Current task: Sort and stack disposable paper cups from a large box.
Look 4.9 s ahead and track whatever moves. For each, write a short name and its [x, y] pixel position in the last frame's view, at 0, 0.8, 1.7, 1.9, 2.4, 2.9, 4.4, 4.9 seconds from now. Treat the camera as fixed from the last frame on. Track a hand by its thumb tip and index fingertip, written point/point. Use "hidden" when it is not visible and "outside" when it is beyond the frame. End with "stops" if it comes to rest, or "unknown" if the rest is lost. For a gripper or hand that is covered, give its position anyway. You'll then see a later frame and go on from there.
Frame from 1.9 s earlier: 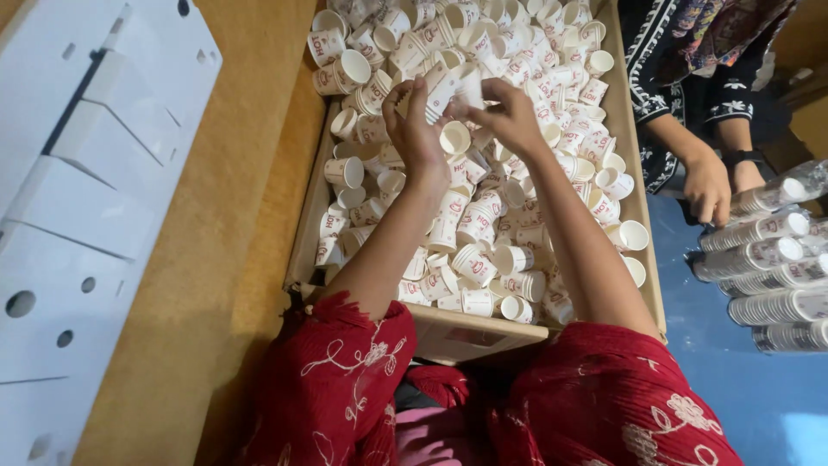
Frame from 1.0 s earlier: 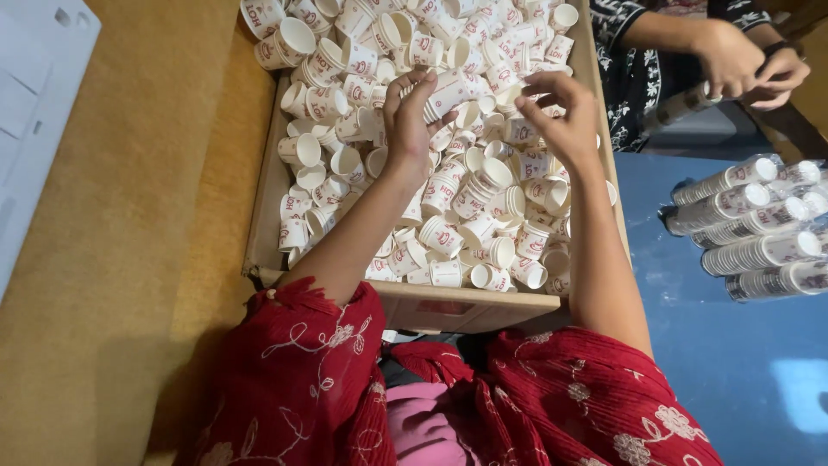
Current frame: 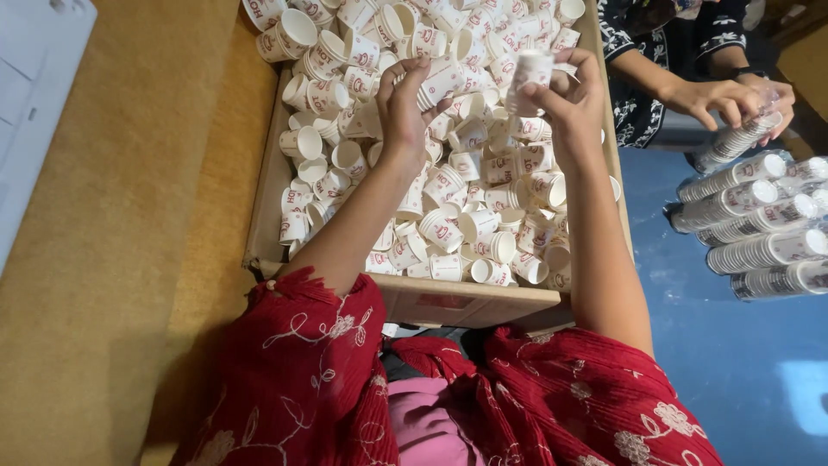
tall stack of nested paper cups: [440, 84] [439, 84] [469, 120] [475, 125] [480, 124] [449, 98] [451, 104] [443, 99]
short stack of paper cups: [532, 78] [557, 59] [503, 88] [514, 85] [512, 84] [507, 118] hidden hidden
left hand: [422, 63]/[419, 64] [422, 62]/[421, 63] [464, 95]/[477, 87] [473, 100]/[487, 89] [479, 100]/[495, 93] [442, 75]/[442, 65] [443, 75]/[446, 75] [432, 72]/[436, 72]
right hand: [522, 92]/[551, 65] [544, 67]/[583, 45] [502, 105]/[512, 73] [515, 93]/[529, 69] [512, 95]/[526, 68] [488, 123]/[493, 101] [527, 103]/[516, 109] [490, 113]/[505, 106]

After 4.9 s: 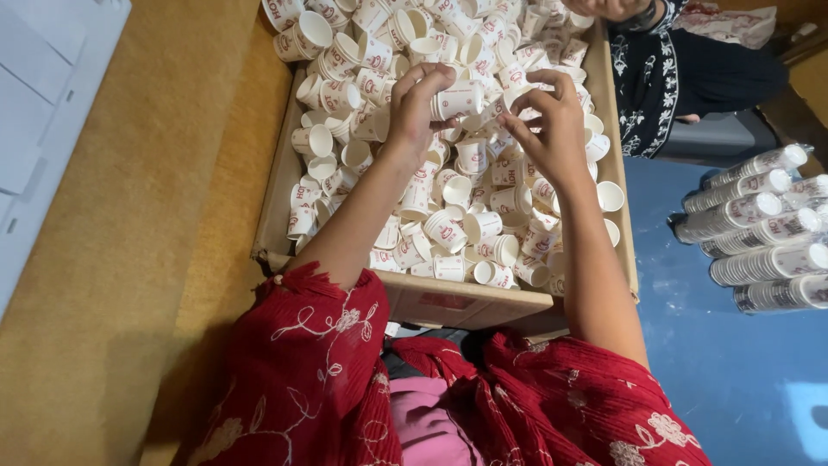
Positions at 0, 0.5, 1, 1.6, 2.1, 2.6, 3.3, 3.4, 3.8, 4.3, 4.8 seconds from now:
tall stack of nested paper cups: [455, 102] [462, 114] [413, 64] [361, 56] [452, 109] [433, 84] [457, 125] [451, 115] [456, 128] [434, 88] [446, 99]
white paper cup with red print: [520, 102] [501, 101] hidden hidden hidden hidden hidden hidden hidden hidden hidden
few nested paper cups: hidden hidden hidden hidden [503, 80] [510, 57] [482, 88] [489, 84] [508, 75] [504, 87] [492, 72]
left hand: [445, 75]/[449, 75] [462, 86]/[464, 93] [398, 45]/[395, 55] [335, 37]/[335, 50] [448, 77]/[455, 76] [432, 60]/[431, 62] [466, 104]/[478, 90] [458, 97]/[465, 80] [467, 117]/[476, 102] [434, 61]/[436, 61] [446, 69]/[451, 79]
right hand: [501, 117]/[516, 110] [494, 118]/[520, 69] [464, 106]/[451, 86] [415, 126]/[413, 112] [498, 99]/[516, 87] [521, 75]/[524, 70] [504, 90]/[503, 82] [514, 87]/[515, 80] [528, 81]/[544, 84] [493, 108]/[523, 62] [501, 80]/[496, 66]

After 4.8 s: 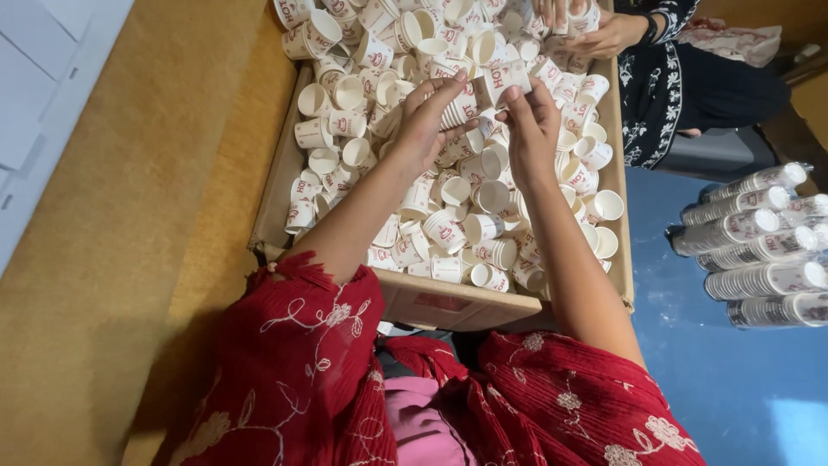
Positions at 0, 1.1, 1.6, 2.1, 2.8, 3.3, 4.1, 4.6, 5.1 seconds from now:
tall stack of nested paper cups: [457, 106] [372, 53] [384, 61] [396, 60] [399, 63] [456, 123] [443, 104] [443, 102] [440, 97]
short stack of paper cups: hidden hidden [505, 81] [479, 132] [483, 109] [500, 88] hidden hidden hidden
few nested paper cups: hidden hidden hidden hidden hidden hidden hidden [487, 115] [494, 98]
left hand: [459, 76]/[463, 86] [356, 35]/[350, 40] [380, 33]/[370, 42] [394, 41]/[380, 46] [401, 40]/[388, 44] [465, 103]/[473, 93] [442, 79]/[445, 79] stops
right hand: [513, 90]/[509, 76] [404, 147]/[414, 124] [526, 70]/[542, 51] [471, 146]/[467, 115] [476, 124]/[485, 86] [495, 102]/[509, 72] [446, 133]/[476, 99] [491, 103]/[491, 90] [511, 88]/[515, 80]

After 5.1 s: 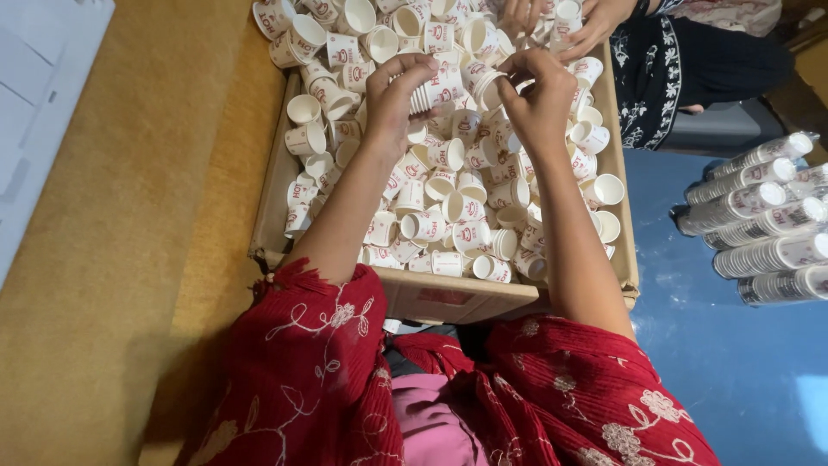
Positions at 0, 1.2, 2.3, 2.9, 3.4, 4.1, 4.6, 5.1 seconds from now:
tall stack of nested paper cups: [433, 88] [421, 81] [417, 72] [422, 69] [431, 59] [426, 64] [429, 69] [454, 89]
few nested paper cups: [488, 85] [525, 75] hidden hidden hidden hidden hidden hidden
loosely nested bunch of paper cups: hidden hidden hidden hidden [495, 53] [515, 42] [560, 18] [541, 30]
left hand: [431, 65]/[433, 66] [413, 58]/[414, 59] [408, 51]/[409, 53] [412, 49]/[413, 48] [421, 38]/[421, 39] [418, 43]/[418, 43] [423, 47]/[423, 48] [448, 64]/[449, 67]
right hand: [504, 74]/[508, 66] [535, 65]/[539, 52] [441, 53]/[453, 48] [445, 102]/[448, 89] [494, 43]/[493, 16] [525, 35]/[535, 12] [546, 27]/[563, 4] [527, 50]/outside

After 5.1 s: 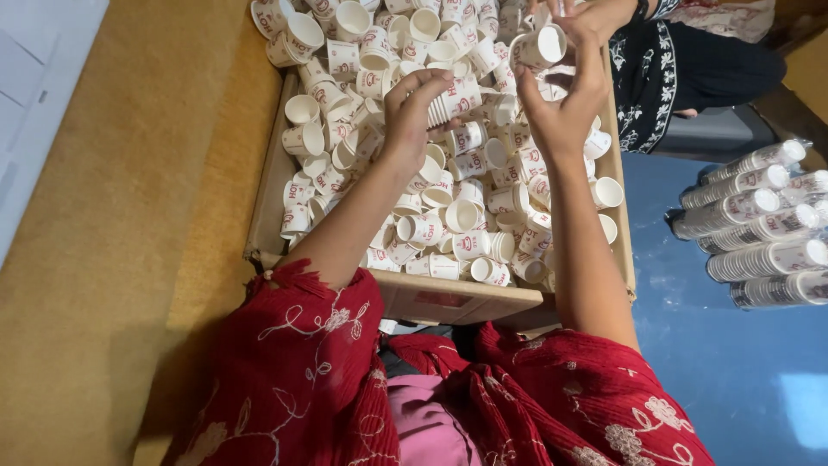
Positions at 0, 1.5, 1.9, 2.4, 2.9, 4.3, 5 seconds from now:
loosely nested bunch of paper cups: [538, 48] [520, 97] [522, 93] [513, 90] [510, 83] [498, 77] hidden
left hand: [446, 77]/[448, 79] [459, 76]/[454, 77] [463, 79]/[458, 78] [461, 80]/[458, 80] [462, 77]/[457, 77] [479, 92]/[475, 80] [464, 84]/[466, 87]
right hand: [524, 66]/[560, 16] [530, 82]/[538, 75] [539, 81]/[545, 74] [524, 89]/[536, 76] [525, 87]/[537, 86] [499, 91]/[499, 39] [556, 68]/[559, 79]

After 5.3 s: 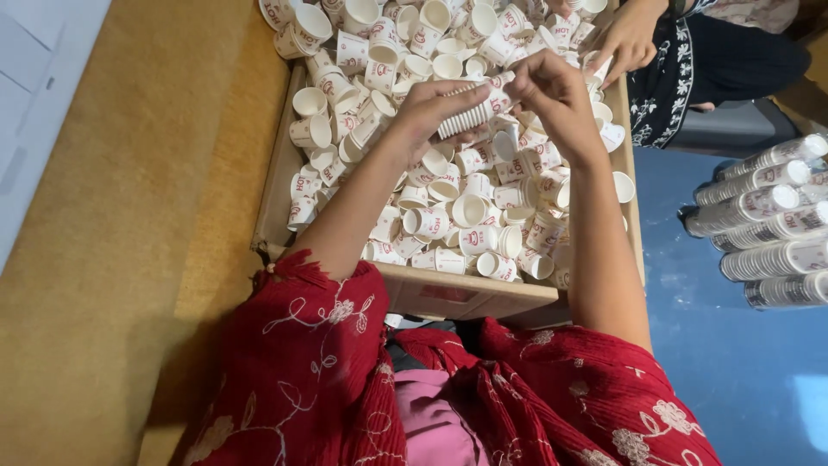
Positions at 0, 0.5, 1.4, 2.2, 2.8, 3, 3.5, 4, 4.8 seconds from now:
tall stack of nested paper cups: [471, 110] [455, 91] [472, 99] [449, 78] [488, 105] [486, 129] [432, 86] [446, 119] [433, 92]
white paper cup with red print: [502, 91] [519, 73] [517, 83] hidden hidden hidden hidden hidden hidden
white paper cup with red print: hidden hidden hidden [473, 173] [534, 47] hidden hidden hidden hidden
white paper cup with red print: hidden hidden hidden hidden hidden hidden [454, 122] [504, 88] hidden
left hand: [484, 88]/[488, 90] [463, 73]/[467, 77] [478, 83]/[477, 82] [449, 58]/[453, 58] [481, 77]/[491, 76] [494, 94]/[502, 101] [439, 46]/[455, 71] [463, 79]/[473, 108] [442, 51]/[457, 80]
right hand: [516, 78]/[519, 82] [510, 87]/[520, 55] [527, 85]/[530, 80] [477, 186]/[456, 157] [556, 51]/[551, 59] [517, 66]/[515, 70] [471, 95]/[471, 93] [504, 98]/[513, 101] [448, 138]/[459, 125]

